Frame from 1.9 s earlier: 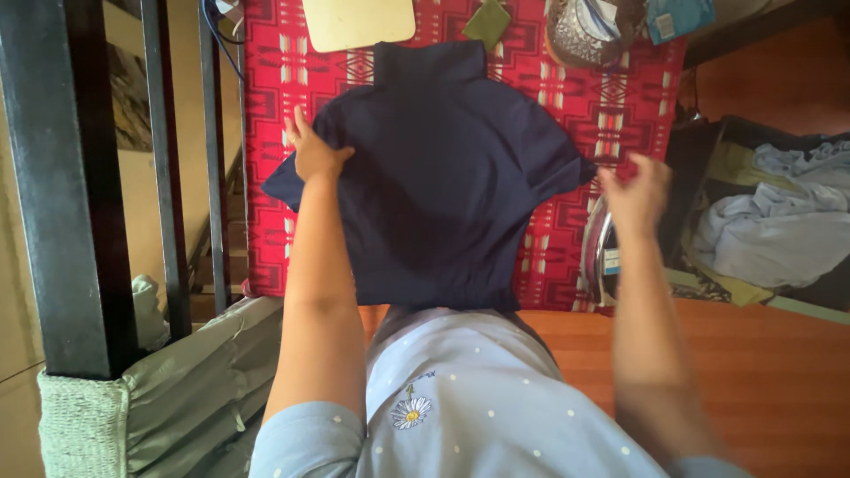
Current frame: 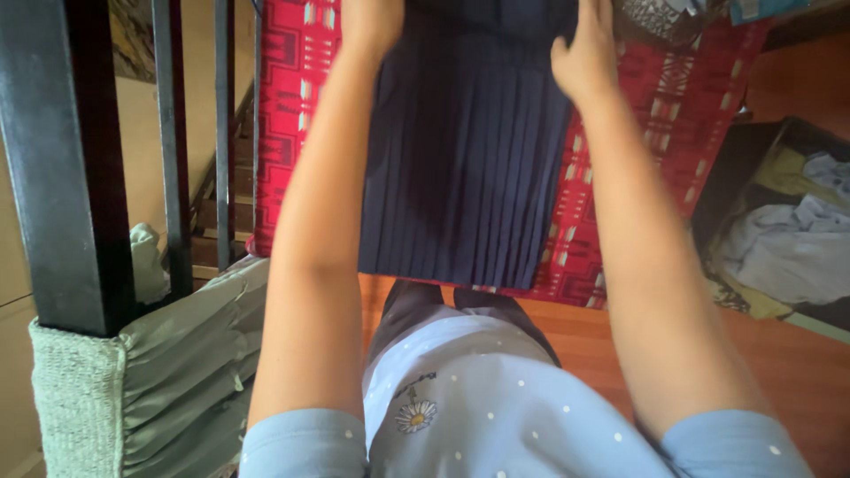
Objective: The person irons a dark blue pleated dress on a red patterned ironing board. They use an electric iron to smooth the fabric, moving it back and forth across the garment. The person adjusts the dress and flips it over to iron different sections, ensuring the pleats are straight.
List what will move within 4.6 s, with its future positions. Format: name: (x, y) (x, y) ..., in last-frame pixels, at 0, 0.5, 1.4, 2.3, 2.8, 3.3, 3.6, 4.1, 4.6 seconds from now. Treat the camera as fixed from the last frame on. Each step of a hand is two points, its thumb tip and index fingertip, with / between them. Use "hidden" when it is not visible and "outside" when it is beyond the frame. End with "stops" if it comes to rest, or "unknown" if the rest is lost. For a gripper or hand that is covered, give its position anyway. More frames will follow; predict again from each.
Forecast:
dark blue pleated dress: (467, 133) (473, 164) (483, 172) (512, 158) (518, 145) (514, 141) (506, 145) (523, 124) (536, 118)
left hand: (388, 1)/outside (434, 216)/(430, 188) (491, 309)/(512, 275) (435, 115)/(418, 103) (417, 240)/(397, 251) (430, 261)/(433, 265) (420, 282)/(429, 285) (437, 204)/(424, 204) (435, 162)/(426, 164)
right hand: (565, 44)/outside (570, 195)/(577, 190) (558, 290)/(575, 286) (748, 263)/(766, 263) (655, 103)/(651, 95) (452, 94)/(436, 98) (440, 94)/(435, 92) (438, 121)/(427, 115) (449, 78)/(467, 87)

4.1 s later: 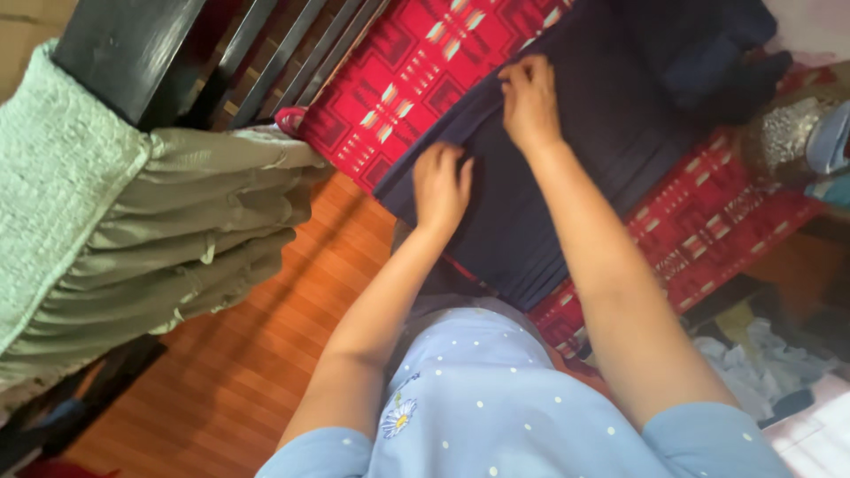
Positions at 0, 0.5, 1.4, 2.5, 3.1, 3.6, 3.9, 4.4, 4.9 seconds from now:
dark blue pleated dress: (571, 139) (570, 142) (570, 137) (576, 167) (576, 167) (576, 167) (576, 167) (545, 183) (562, 173)
left hand: (465, 161)/(454, 154) (478, 121)/(469, 118) (480, 142)/(463, 145) (492, 178)/(500, 141) (482, 197)/(457, 148) (562, 170)/(568, 123) (510, 172)/(501, 153) (460, 192)/(460, 183) (443, 216)/(447, 194)
right hand: (509, 85)/(506, 73) (533, 55)/(540, 75) (541, 86)/(528, 77) (508, 93)/(517, 56) (540, 72)/(568, 22) (709, 309)/(747, 310) (700, 366)/(722, 374) (595, 193)/(590, 192) (508, 117)/(514, 124)

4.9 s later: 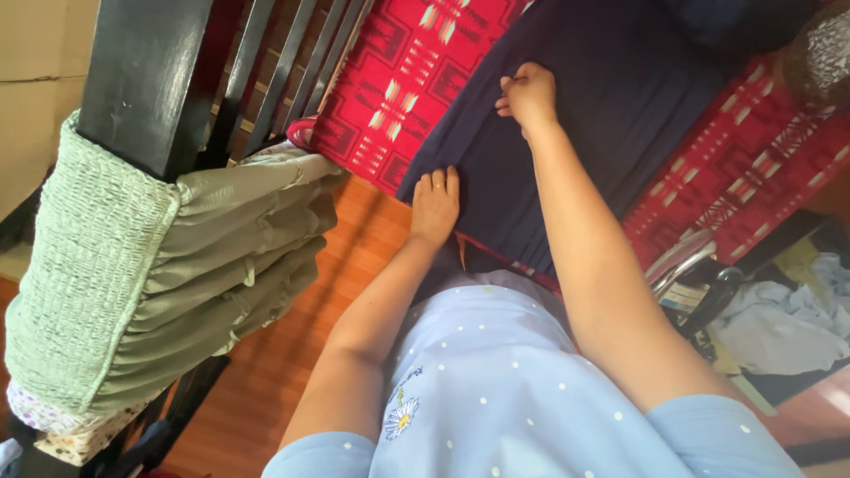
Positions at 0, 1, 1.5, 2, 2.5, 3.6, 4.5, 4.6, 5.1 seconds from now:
black and silver electric iron: (693, 289) (693, 289) (693, 289) (693, 289) (693, 289) (693, 289) (693, 289) (651, 290) (691, 245)
dark blue pleated dress: (571, 126) (575, 133) (567, 145) (550, 155) (546, 156) (543, 120) (591, 55) stops
left hand: (449, 189)/(449, 166) (502, 166)/(501, 111) (546, 157)/(562, 148) (546, 175)/(546, 167) (548, 174)/(581, 150) (505, 260)/(544, 234) (531, 244)/(555, 200) (531, 216)/(541, 165) (493, 149)/(481, 99)
right hand: (503, 75)/(509, 82) (491, 152)/(532, 113) (512, 214)/(527, 215) (497, 228)/(500, 234) (482, 242)/(491, 248) (550, 257)/(558, 266) (659, 278)/(672, 289) (654, 265)/(656, 278) (688, 200)/(665, 222)

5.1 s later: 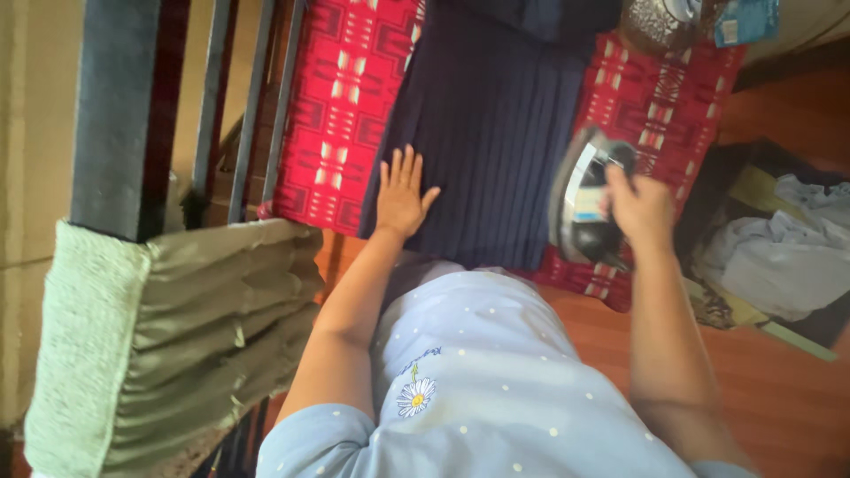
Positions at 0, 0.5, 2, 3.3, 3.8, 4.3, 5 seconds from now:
black and silver electric iron: (590, 200) (398, 54) (446, 72) (467, 55) (468, 53) (470, 45) (495, 57)
left hand: (437, 187)/(413, 152) (380, 150)/(368, 133) (442, 48)/(415, 60) (462, 28)/(431, 38) (463, 24)/(434, 34) (467, 21)/(438, 30) (487, 33)/(456, 40)
right hand: (609, 168)/(605, 196) (433, 46)/(443, 82) (567, 237)/(618, 243) (571, 235)/(623, 240) (573, 236)/(620, 243) (573, 236)/(621, 243) (573, 234)/(626, 239)

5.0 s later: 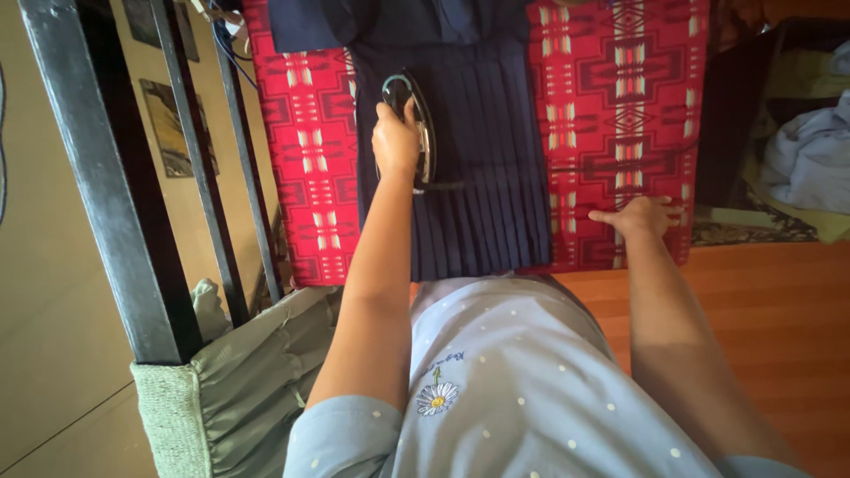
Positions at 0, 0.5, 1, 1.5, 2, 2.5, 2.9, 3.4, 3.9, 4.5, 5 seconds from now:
black and silver electric iron: (405, 130) (412, 125) (416, 121) (418, 118) (422, 115) (426, 120) (407, 144) (390, 203) (389, 201) (392, 196) (403, 199)
left hand: (411, 97)/(391, 113) (420, 93)/(400, 109) (425, 88)/(404, 103) (427, 84)/(406, 100) (435, 83)/(413, 95) (440, 84)/(419, 98) (411, 108)/(389, 118) (390, 177)/(372, 190) (391, 179)/(374, 190) (395, 173)/(377, 185) (410, 173)/(391, 176)

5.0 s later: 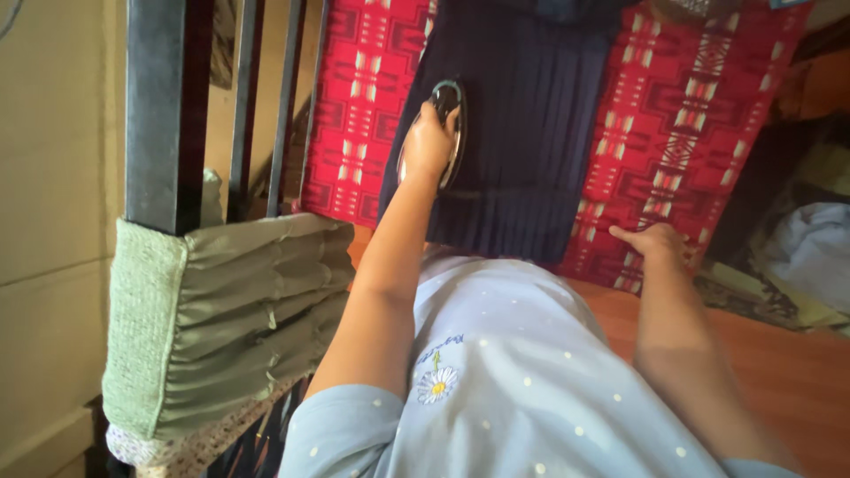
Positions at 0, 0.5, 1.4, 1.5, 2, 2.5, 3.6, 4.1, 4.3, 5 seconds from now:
black and silver electric iron: (436, 137) (451, 137) (463, 131) (464, 136) (476, 129) (476, 133) (455, 158) (454, 154) (453, 159) (455, 144)
left hand: (454, 112)/(431, 108) (475, 114)/(451, 111) (480, 105)/(454, 112) (480, 108)/(453, 116) (489, 99)/(462, 108) (491, 102)/(463, 111) (471, 137)/(445, 144) (465, 134)/(439, 142) (465, 135)/(440, 143) (470, 122)/(445, 131)
right hand: (606, 232)/(665, 230) (612, 229)/(667, 226) (612, 226)/(658, 228) (613, 224)/(664, 225) (616, 222)/(653, 234) (614, 223)/(682, 214) (629, 229)/(685, 221) (626, 222)/(687, 216) stops

